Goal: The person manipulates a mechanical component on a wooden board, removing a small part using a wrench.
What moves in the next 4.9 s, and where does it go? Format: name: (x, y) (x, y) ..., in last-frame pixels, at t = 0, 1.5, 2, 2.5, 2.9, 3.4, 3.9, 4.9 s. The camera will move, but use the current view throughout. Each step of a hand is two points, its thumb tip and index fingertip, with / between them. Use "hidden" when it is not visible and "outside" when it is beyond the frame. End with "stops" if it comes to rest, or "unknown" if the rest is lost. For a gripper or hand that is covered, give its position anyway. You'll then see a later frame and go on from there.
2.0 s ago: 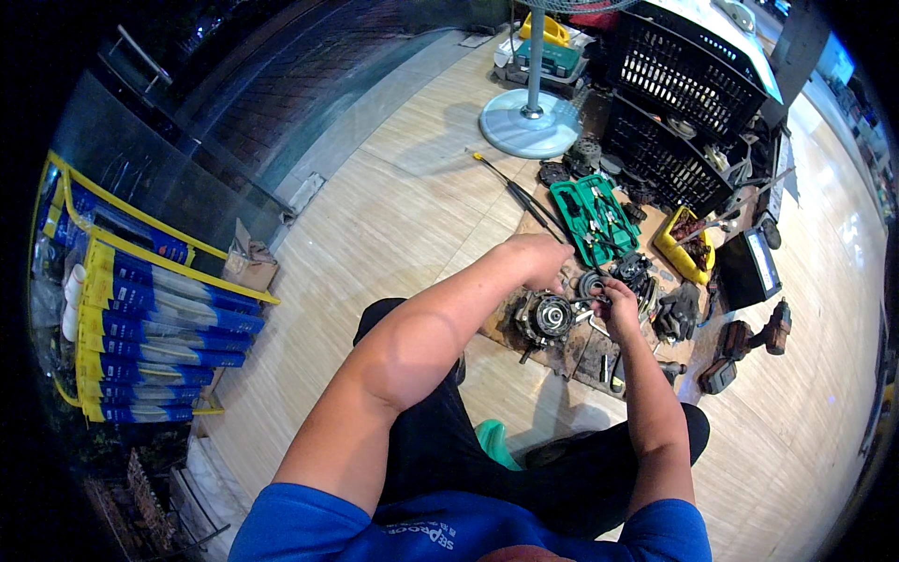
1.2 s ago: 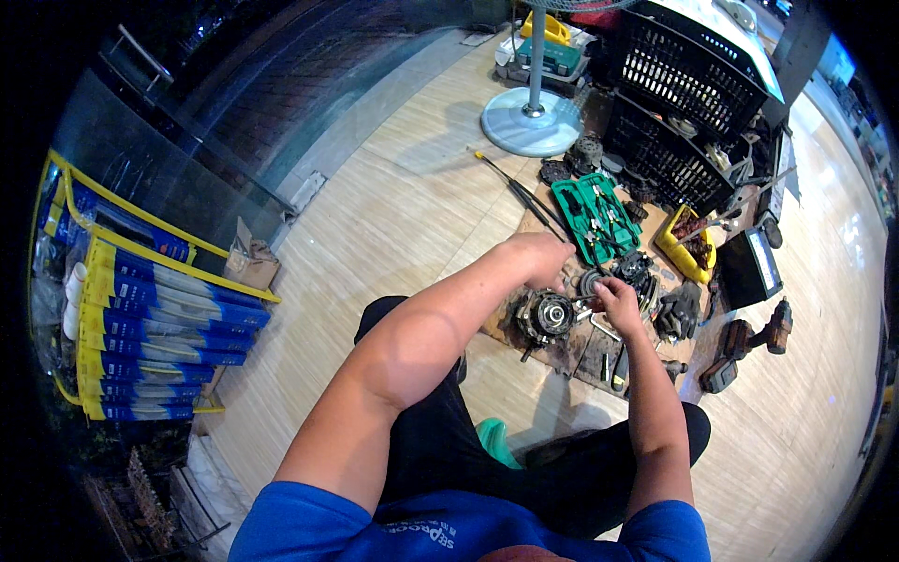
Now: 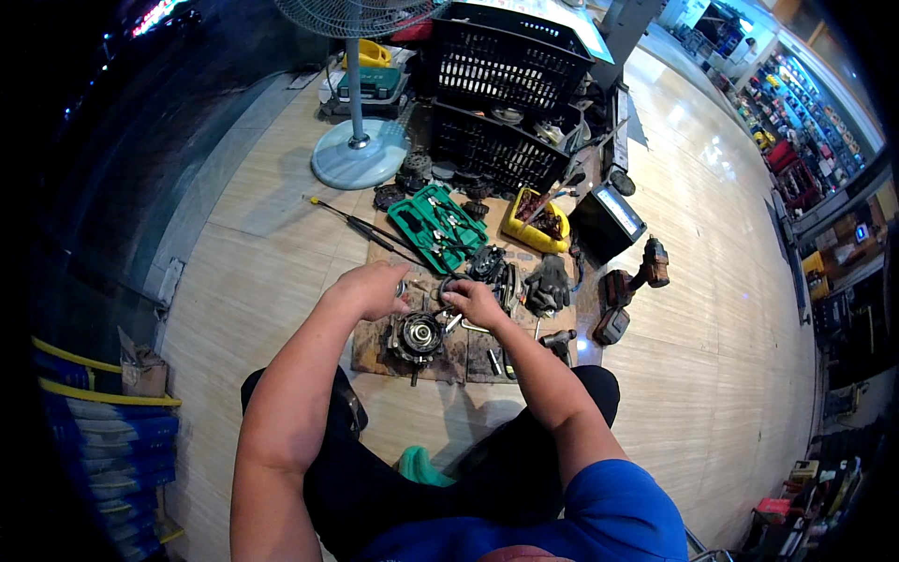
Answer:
right hand: (445, 298)/(446, 295) (451, 318)/(444, 302) (452, 288)/(461, 299) (450, 307)/(458, 299) (447, 306)/(451, 293) (444, 307)/(451, 297) (454, 286)/(461, 298) (448, 309)/(447, 294)

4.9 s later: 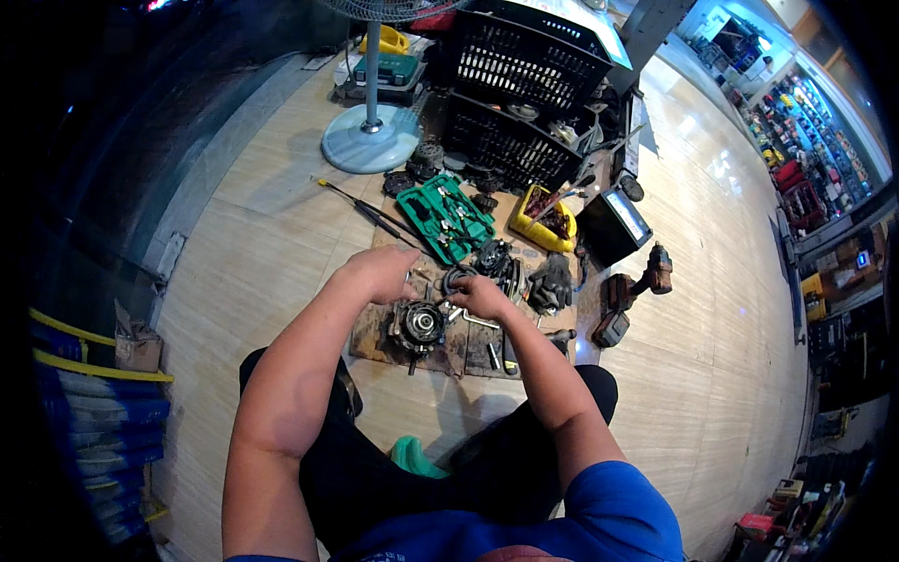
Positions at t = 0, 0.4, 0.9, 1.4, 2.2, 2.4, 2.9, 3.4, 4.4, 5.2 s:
right hand: (451, 300)/(450, 285) (469, 309)/(454, 284) (449, 287)/(461, 290) (455, 299)/(461, 287) (455, 305)/(453, 287) (450, 292)/(461, 290) (454, 293)/(457, 287) (453, 293)/(465, 292) (454, 283)/(461, 291) (453, 293)/(461, 286)

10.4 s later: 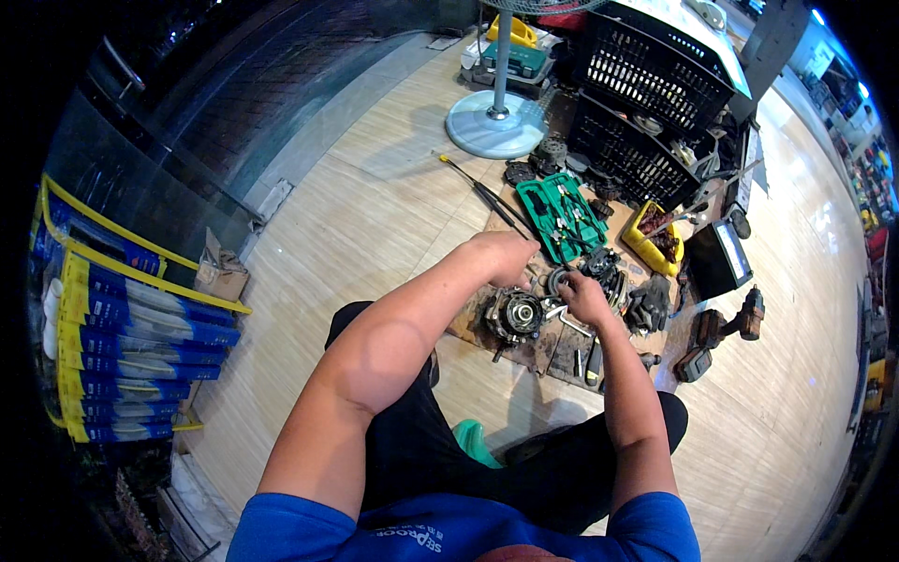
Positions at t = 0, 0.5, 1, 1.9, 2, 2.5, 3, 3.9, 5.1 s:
left hand: (523, 288)/(530, 252) (523, 289)/(530, 252) (521, 288)/(530, 251) (512, 309)/(527, 272) (503, 318)/(519, 285) (518, 340)/(518, 290) (521, 337)/(516, 286) (521, 340)/(518, 288) (531, 327)/(526, 277)
right hand: (561, 289)/(565, 282) (563, 283)/(570, 284) (552, 287)/(555, 293) (545, 302)/(553, 306) (540, 300)/(547, 305) (540, 300)/(540, 299) (536, 297)/(541, 298) (537, 297)/(543, 301) (610, 278)/(614, 282)

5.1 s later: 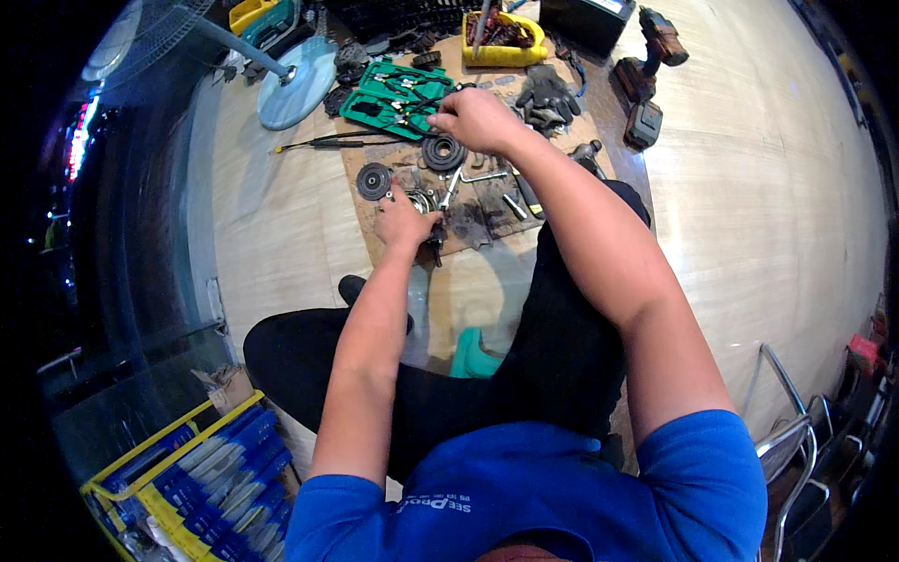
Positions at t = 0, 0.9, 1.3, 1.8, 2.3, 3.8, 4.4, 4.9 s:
grey metal compressor body: (417, 218) (412, 232) (408, 230) (401, 239) (401, 239) (401, 239) (400, 210) (368, 221)
small metal wrench tool: hidden hidden hidden hidden (483, 157) (441, 177) (456, 187) (432, 190)
left hand: (434, 217)/(391, 180) (400, 255)/(405, 208) (412, 256)/(380, 212) (374, 241)/(357, 187) (323, 225)/(304, 174) (355, 214)/(329, 173) (426, 223)/(378, 229) (367, 218)/(345, 224)
right hand: (426, 124)/(444, 121) (434, 104)/(451, 100) (438, 124)/(452, 110) (442, 118)/(451, 106) (479, 176)/(484, 169) (432, 188)/(440, 184) (443, 198)/(446, 196) (422, 199)/(425, 199)

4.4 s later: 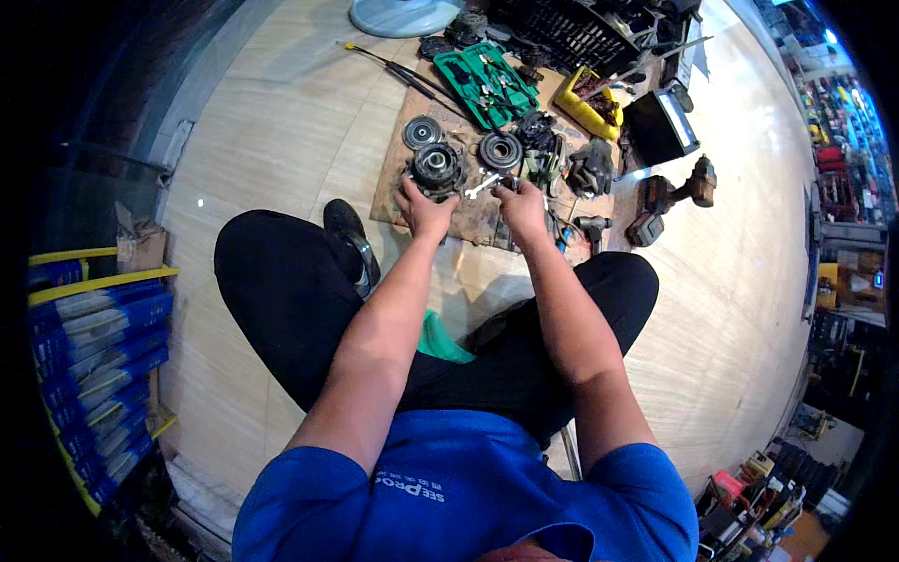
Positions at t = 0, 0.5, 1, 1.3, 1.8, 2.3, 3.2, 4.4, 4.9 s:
grey metal compressor body: (437, 171) (392, 162) (389, 171) (391, 167) (415, 175) (431, 181) (433, 189) stops
small metal wrench tool: (511, 185) (526, 177) (555, 181) (557, 178) (568, 174) (556, 170) (472, 165) (461, 164) hidden
left hand: (454, 197)/(405, 175) (395, 159)/(367, 151) (369, 131)/(371, 144) (375, 135)/(366, 142) (417, 161)/(397, 158) (439, 188)/(431, 180) (444, 212)/(428, 174) (437, 202)/(430, 176) (437, 208)/(430, 177)
right hand: (496, 187)/(496, 187) (514, 178)/(513, 180) (543, 183)/(544, 178) (544, 179)/(546, 173) (555, 178)/(556, 175) (541, 177)/(544, 173) (473, 173)/(479, 166) (466, 173)/(465, 171) (461, 172)/(461, 172)

